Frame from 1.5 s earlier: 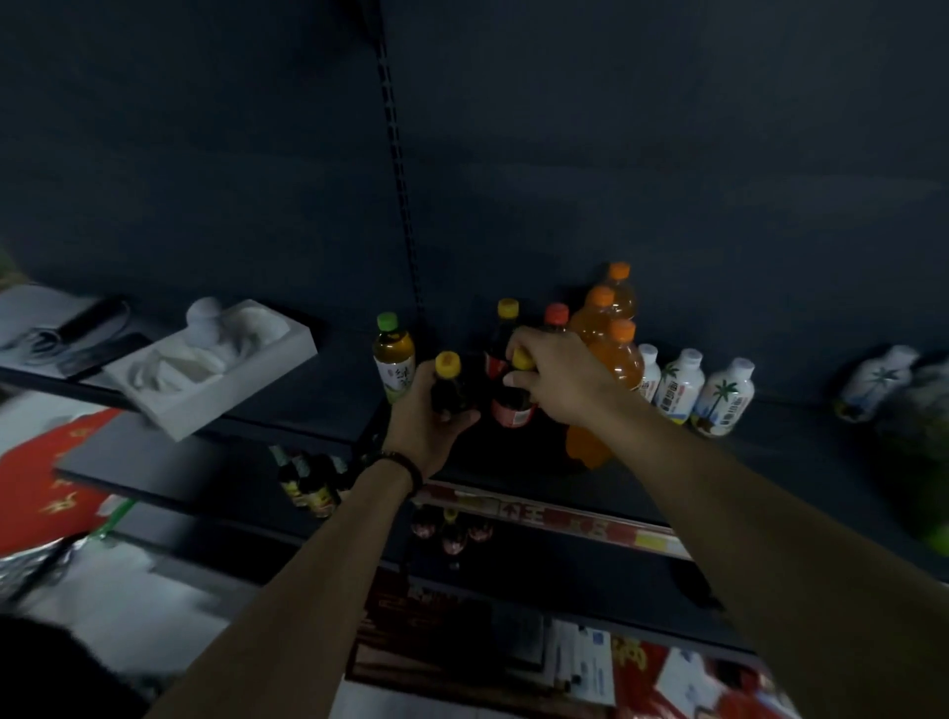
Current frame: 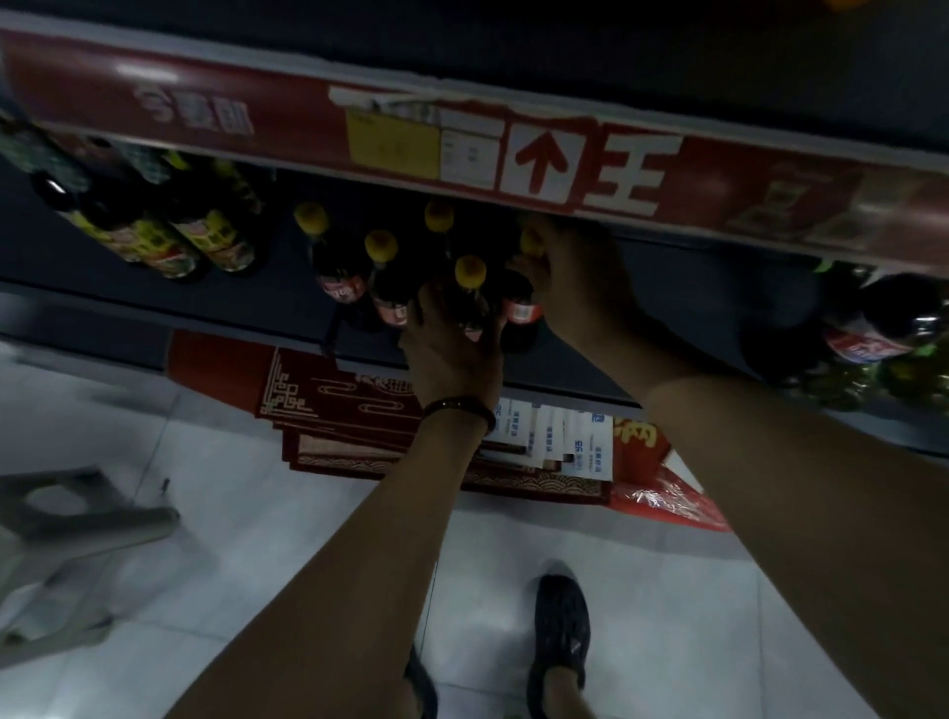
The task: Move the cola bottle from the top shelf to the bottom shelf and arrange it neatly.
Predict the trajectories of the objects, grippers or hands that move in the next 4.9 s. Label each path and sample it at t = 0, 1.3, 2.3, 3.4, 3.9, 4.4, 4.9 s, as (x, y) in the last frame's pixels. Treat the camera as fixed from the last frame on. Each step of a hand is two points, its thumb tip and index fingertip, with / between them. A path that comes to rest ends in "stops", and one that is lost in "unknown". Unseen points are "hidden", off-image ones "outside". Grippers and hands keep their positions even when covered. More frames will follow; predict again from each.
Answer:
small yellow-capped cola bottle: (522, 289) (550, 240) (550, 240) (550, 240) hidden hidden hidden

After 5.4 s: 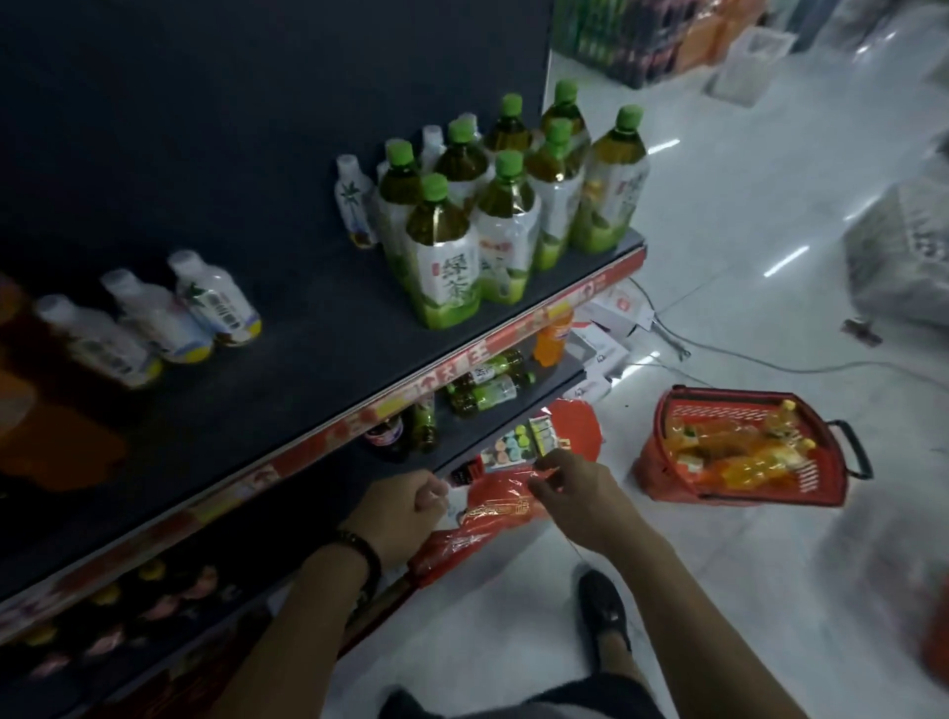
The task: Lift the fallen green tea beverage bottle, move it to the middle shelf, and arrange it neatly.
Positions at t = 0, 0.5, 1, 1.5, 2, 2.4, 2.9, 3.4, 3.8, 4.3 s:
small green tea bottle: hidden hidden (513, 392) (503, 416) (517, 455) (388, 551) outside outside outside outside
small green tea bottle: (491, 393) (491, 393) (491, 393) (479, 382) (540, 434) (457, 478) outside outside outside outside
left hand: (442, 496)/(445, 496) (521, 432)/(510, 419) (512, 410)/(494, 391) (508, 441)/(485, 428) (532, 454)/(509, 462) (395, 545)/(350, 520) outside outside outside (223, 598)/(233, 595)
right hand: (530, 475)/(535, 466) (583, 405)/(580, 393) (524, 382)/(520, 372) (493, 390)/(491, 374) (552, 457)/(533, 429) (456, 517)/(443, 467) outside outside outside (318, 585)/(326, 575)

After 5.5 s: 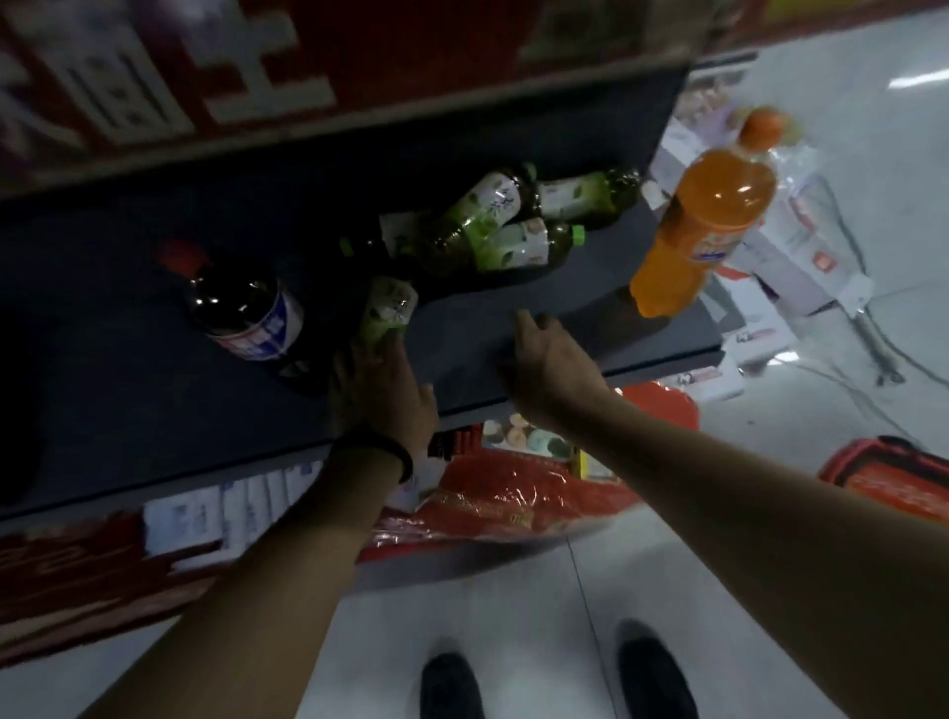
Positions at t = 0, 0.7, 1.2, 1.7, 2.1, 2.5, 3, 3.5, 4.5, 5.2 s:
small green tea bottle: (385, 316) (402, 317) (419, 341) (381, 469) hidden hidden hidden hidden hidden hidden
small green tea bottle: (480, 213) (490, 212) (497, 323) (478, 393) outside hidden hidden hidden hidden hidden
left hand: (425, 391)/(391, 335) (431, 340)/(371, 314) (456, 360)/(406, 370) (420, 488)/(411, 464) unknown
right hand: (496, 358)/(509, 327) (440, 237)/(442, 223) (494, 388)/(535, 349) (459, 449)/(467, 404) unknown

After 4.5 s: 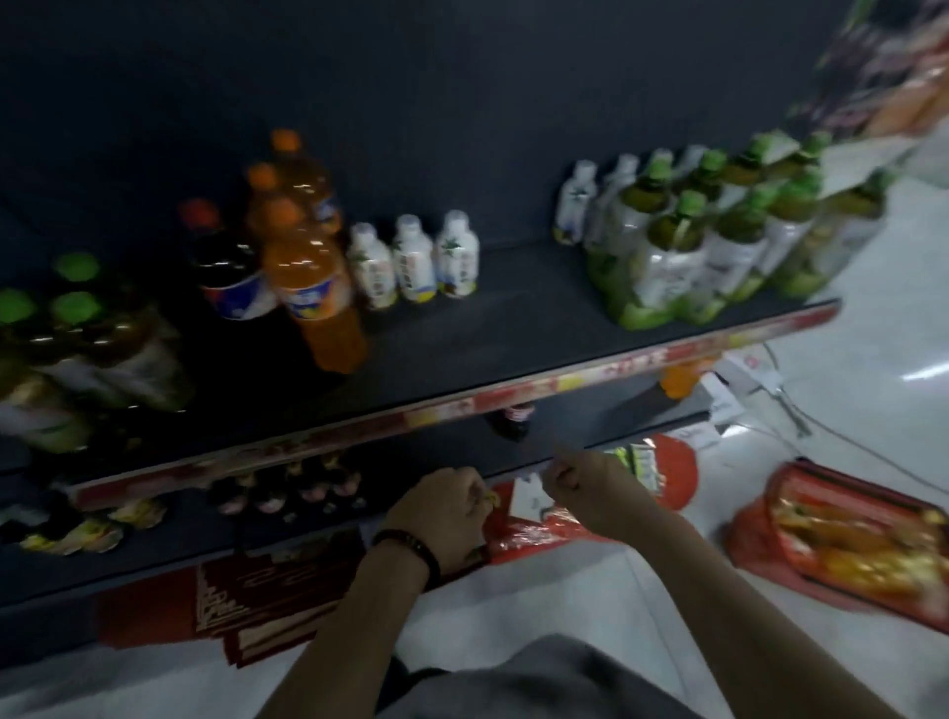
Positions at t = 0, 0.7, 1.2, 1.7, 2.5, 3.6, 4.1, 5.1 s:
small green tea bottle: (600, 366) (600, 366) (600, 366) (600, 366) (603, 379) (595, 524) (440, 537) (76, 399)
small green tea bottle: (627, 341) (627, 341) (627, 341) (627, 341) (640, 353) (623, 470) (493, 427) (190, 345)
left hand: (488, 496)/(485, 495) (685, 462)/(677, 459) (665, 448)/(648, 435) (619, 434)/(599, 412) (605, 393)/(589, 358) (627, 512)/(596, 505) (477, 506)/(424, 506) (108, 399)/(50, 401)
right hand: (550, 485)/(552, 485) (748, 445)/(739, 439) (681, 432)/(670, 414) (628, 408)/(624, 392) (613, 360)/(616, 349) (626, 484)/(605, 458) (488, 456)/(473, 411) (175, 391)/(208, 343)

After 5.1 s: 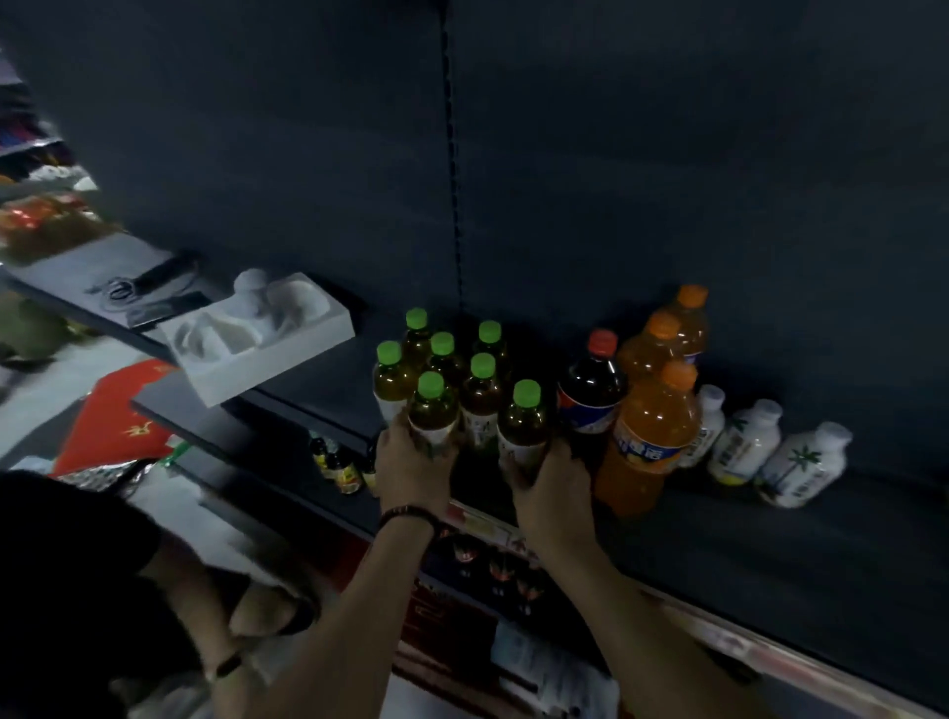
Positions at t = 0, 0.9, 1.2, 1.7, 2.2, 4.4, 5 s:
small green tea bottle: (432, 421) (444, 404) stops
small green tea bottle: hidden hidden hidden hidden hidden outside (661, 571)
left hand: (453, 438)/(421, 417) (505, 538)/(508, 544) outside outside outside outside (693, 604)/(656, 551)
right hand: (501, 464)/(538, 434) (546, 547)/(542, 540) outside outside outside outside (693, 663)/(676, 589)

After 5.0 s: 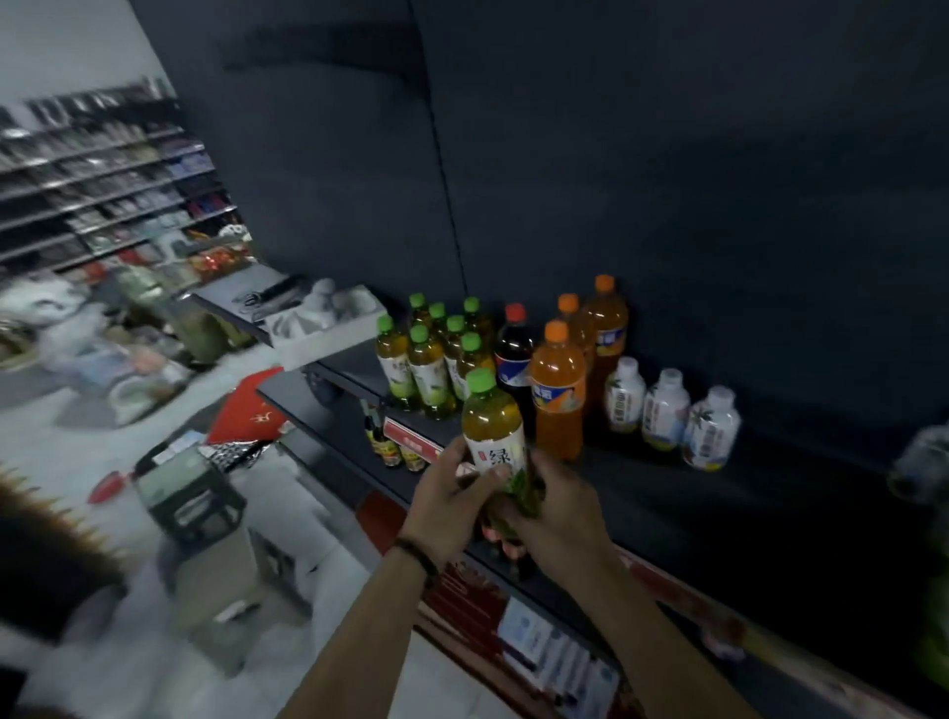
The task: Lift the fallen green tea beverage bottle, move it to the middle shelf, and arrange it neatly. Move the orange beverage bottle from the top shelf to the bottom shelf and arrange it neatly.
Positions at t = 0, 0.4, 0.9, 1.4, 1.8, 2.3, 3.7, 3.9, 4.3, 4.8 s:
small green tea bottle: (497, 448) (440, 388) (443, 380) stops
large orange soda bottle: (558, 393) (558, 393) (558, 393) (555, 391) (555, 393) (610, 437) outside outside outside outside
left hand: (504, 463)/(496, 435) (447, 401)/(438, 384) (450, 398)/(427, 393) (513, 348)/(502, 312) (517, 380)/(529, 355) (616, 488)/(607, 448) outside outside outside outside
right hand: (495, 497)/(508, 462) (470, 448)/(479, 418) (480, 436)/(485, 423) (533, 382)/(580, 336) (525, 396)/(562, 358) (635, 355)/(629, 387) outside outside outside outside

